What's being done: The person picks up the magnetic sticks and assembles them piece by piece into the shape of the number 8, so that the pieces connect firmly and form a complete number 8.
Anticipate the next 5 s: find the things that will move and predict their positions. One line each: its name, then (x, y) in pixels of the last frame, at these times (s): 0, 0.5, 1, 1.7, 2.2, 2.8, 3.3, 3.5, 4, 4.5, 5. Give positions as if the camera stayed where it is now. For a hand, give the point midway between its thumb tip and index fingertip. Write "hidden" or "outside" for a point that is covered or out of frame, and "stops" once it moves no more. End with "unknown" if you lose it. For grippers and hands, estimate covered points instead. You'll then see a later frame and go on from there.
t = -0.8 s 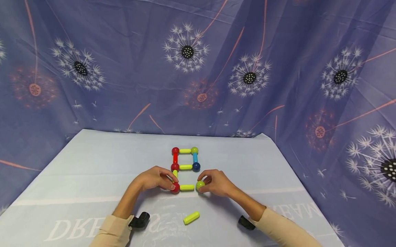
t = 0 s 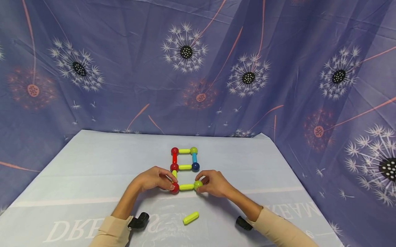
yellow-green magnetic stick: (191, 218) (191, 218) (191, 218) (191, 218) (191, 218) (190, 218) (191, 206) (190, 200) (192, 183) (196, 173) (198, 172)
right hand: (196, 188) (196, 186) (193, 189) (186, 214) (187, 221) (188, 224) (190, 210) (190, 204) (190, 186) (195, 175) (196, 173)

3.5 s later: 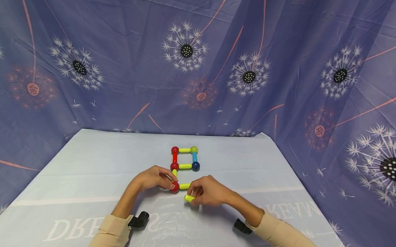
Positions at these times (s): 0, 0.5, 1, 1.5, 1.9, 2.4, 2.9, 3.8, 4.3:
yellow-green magnetic stick: (190, 199) (192, 182) (197, 173) (198, 171) (198, 171) (197, 171) (197, 174) stops
right hand: (190, 203) (190, 186) (195, 174) (196, 172) stops

